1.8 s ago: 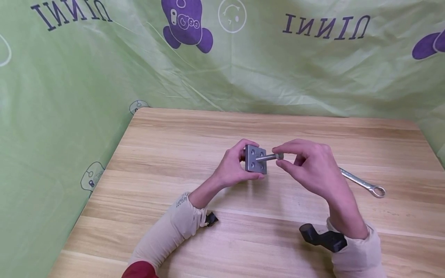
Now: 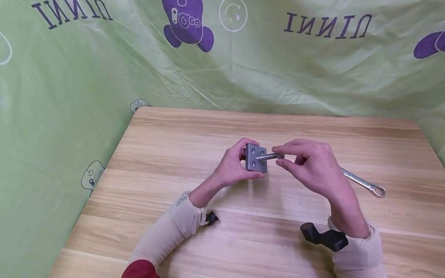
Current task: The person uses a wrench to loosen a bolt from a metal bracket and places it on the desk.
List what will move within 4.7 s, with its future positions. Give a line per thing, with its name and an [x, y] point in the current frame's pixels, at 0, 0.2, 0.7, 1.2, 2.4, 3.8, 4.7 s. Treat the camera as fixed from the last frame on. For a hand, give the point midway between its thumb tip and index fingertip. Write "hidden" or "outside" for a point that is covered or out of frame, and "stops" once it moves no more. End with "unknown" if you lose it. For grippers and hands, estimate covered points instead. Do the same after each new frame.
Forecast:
right hand: [277, 158] [279, 160] [279, 148] [279, 158] [278, 154] [278, 158] [276, 158]

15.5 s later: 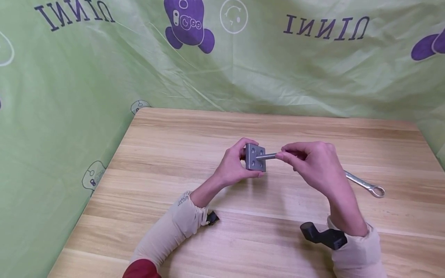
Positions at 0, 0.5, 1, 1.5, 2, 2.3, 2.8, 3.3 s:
gray metal bracket with holes: [254, 158] [255, 157] [253, 155] [251, 152] [246, 149] [241, 146] [235, 145] [232, 148]
silver hex bolt: [272, 156] [272, 155] [271, 152] [269, 150] [274, 144] [274, 142] [268, 145] [266, 150]
left hand: [261, 160] [261, 160] [259, 159] [256, 155] [252, 151] [246, 148] [239, 147] [235, 151]
right hand: [280, 155] [282, 156] [283, 151] [282, 149] [288, 143] [286, 141] [278, 145] [274, 151]

